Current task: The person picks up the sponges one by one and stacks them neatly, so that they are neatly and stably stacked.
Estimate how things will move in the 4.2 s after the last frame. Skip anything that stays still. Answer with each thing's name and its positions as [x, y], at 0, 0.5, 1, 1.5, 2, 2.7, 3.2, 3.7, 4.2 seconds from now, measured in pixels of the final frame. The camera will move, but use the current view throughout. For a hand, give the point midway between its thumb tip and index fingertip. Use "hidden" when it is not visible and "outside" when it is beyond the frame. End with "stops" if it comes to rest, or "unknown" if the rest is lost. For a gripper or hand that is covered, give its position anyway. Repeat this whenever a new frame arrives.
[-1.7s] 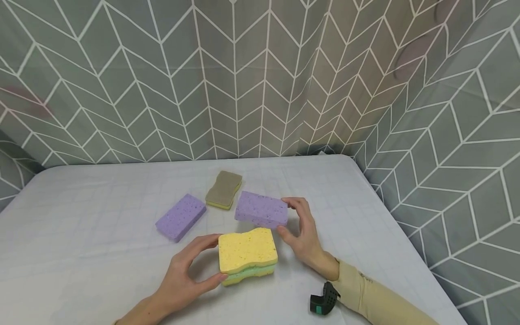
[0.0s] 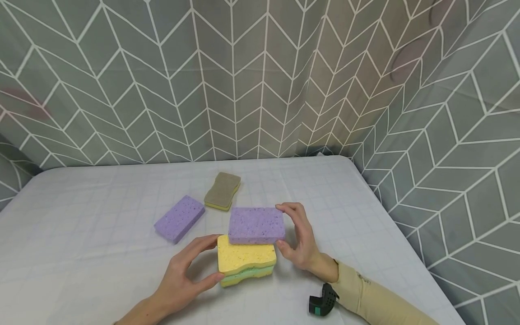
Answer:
purple rectangular sponge: [256, 225] [252, 235] [249, 241] stops
left hand: [218, 260] [217, 259] [217, 259] [217, 258] [218, 259] [216, 259] [178, 224] [169, 225] [169, 228]
right hand: [275, 224] [271, 233] [268, 238] [267, 240] stops

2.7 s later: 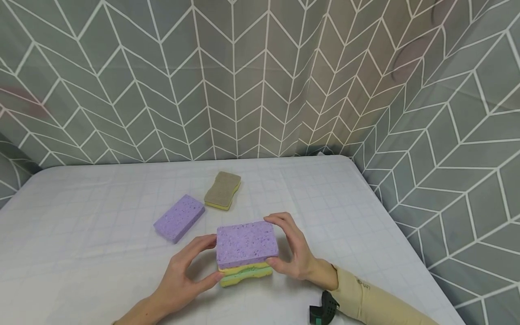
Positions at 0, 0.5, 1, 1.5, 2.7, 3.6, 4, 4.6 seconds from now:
purple rectangular sponge: [180, 218] [180, 218] [180, 217] [180, 216] [183, 214] [197, 218] [198, 220] [205, 226]
left hand: [216, 258] [178, 223] [169, 224] [168, 227] [172, 224] [186, 226] [185, 227] [193, 234]

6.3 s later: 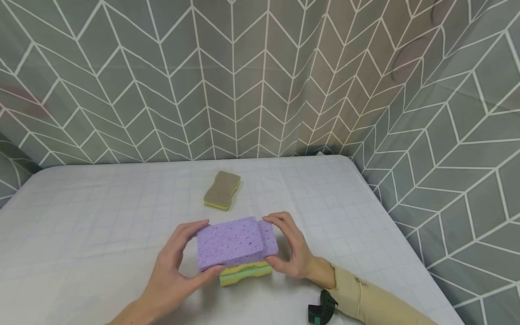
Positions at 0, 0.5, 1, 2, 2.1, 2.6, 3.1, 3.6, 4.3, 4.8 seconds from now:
purple rectangular sponge: [230, 243] [233, 242] [233, 242] [244, 239] [245, 239] stops
left hand: [212, 248] [206, 247] [200, 251] [212, 249] [213, 249] [215, 247] [216, 248] [217, 252] [203, 237] [198, 222]

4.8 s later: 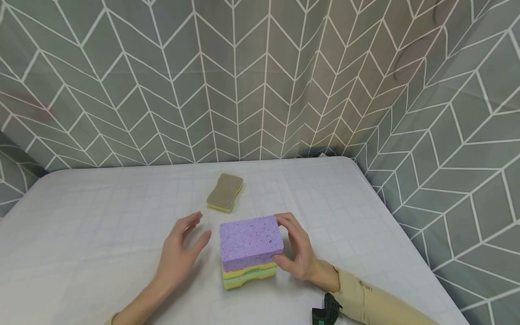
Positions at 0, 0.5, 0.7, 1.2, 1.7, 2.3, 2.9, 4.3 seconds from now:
left hand: [201, 225] [205, 214] [209, 211] [215, 206] [216, 205] [215, 204] [209, 202] [207, 200]

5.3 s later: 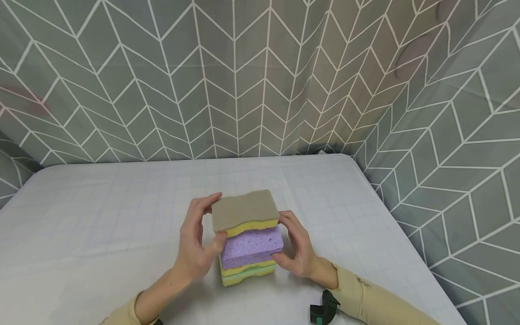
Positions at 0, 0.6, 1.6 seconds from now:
yellow sponge with gray scouring top: [245, 212] [250, 225] hidden
left hand: [219, 214] [225, 228] unknown

